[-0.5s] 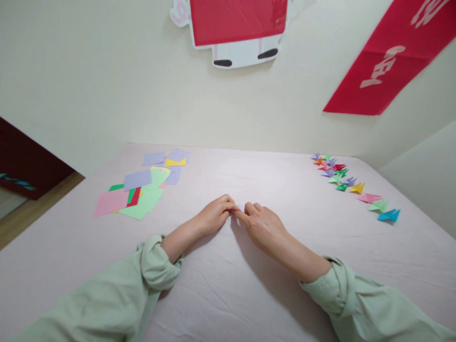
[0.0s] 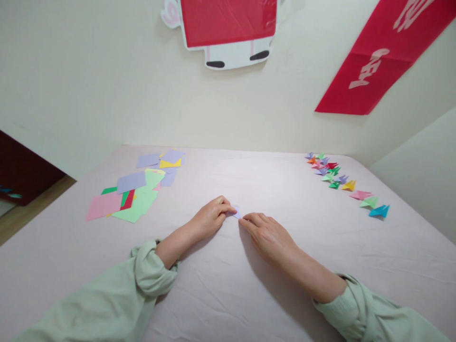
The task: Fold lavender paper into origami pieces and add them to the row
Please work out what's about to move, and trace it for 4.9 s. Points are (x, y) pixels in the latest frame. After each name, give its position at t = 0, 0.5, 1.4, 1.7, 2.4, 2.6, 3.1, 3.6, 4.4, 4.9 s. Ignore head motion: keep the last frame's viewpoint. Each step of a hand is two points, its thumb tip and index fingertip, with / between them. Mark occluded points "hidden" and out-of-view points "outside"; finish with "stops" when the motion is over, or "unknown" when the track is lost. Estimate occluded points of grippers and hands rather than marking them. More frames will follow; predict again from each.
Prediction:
small lavender folded paper: (236, 214) (234, 213) (234, 208) (237, 199) (237, 198) (236, 197) (238, 196) (238, 197) (242, 197) (242, 199)
left hand: (223, 214)/(239, 214) (224, 215)/(234, 212) (233, 206)/(231, 208) (237, 195)/(232, 196) (239, 194)/(234, 201) (237, 192)/(231, 199) (242, 199)/(236, 202) stops
right hand: (252, 231)/(240, 226) (244, 215)/(239, 215) (239, 207)/(240, 210) (237, 199)/(241, 207) (241, 196)/(242, 209) (243, 196)/(243, 208) (242, 196)/(245, 206) (242, 199)/(243, 200) (246, 198)/(247, 192) (246, 200)/(243, 197)

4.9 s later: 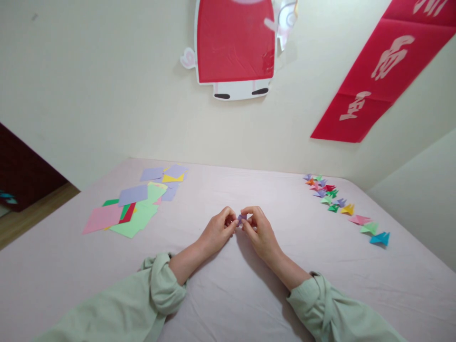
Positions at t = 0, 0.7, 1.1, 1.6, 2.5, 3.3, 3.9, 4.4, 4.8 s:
left hand: (239, 221)/(236, 223) (238, 222)/(236, 224) (238, 222)/(236, 224) (239, 223)/(240, 227) (238, 219)/(236, 224) (236, 217)/(236, 217) (235, 219)/(237, 218) (234, 219)/(235, 216) (235, 221)/(240, 212)

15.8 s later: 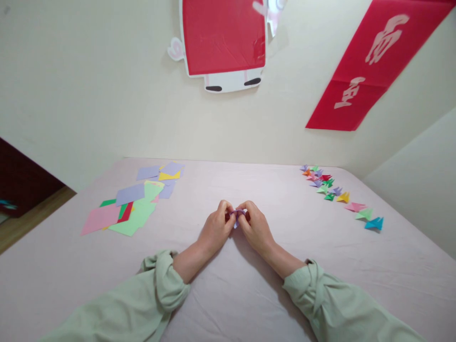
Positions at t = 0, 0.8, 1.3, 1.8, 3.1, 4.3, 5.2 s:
left hand: (235, 214)/(232, 215) (234, 214)/(232, 216) (230, 211)/(228, 213) (230, 213)/(228, 215) (231, 212)/(232, 217) (228, 208)/(233, 218) (225, 209)/(236, 210)
right hand: (240, 214)/(237, 215) (239, 214)/(230, 215) (241, 207)/(233, 209) (234, 215)/(229, 213) (238, 217)/(228, 208) (239, 218)/(230, 211) (241, 220)/(232, 218)

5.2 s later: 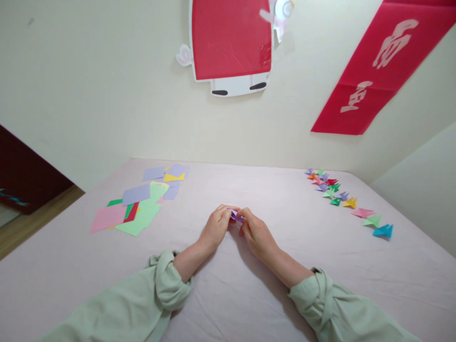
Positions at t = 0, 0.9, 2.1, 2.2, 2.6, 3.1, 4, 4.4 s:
left hand: (229, 211)/(240, 212) (239, 216)/(239, 215) (238, 220)/(240, 219) (241, 219)/(241, 219) (240, 219)/(238, 215) (241, 218)/(239, 213) (241, 215)/(241, 217) (240, 219)/(243, 216)
right hand: (246, 223)/(236, 221) (240, 219)/(239, 218) (243, 217)/(242, 221) (245, 215)/(244, 219) (245, 217)/(243, 217) (247, 220)/(242, 217) (246, 215)/(244, 214) (245, 214)/(245, 214)

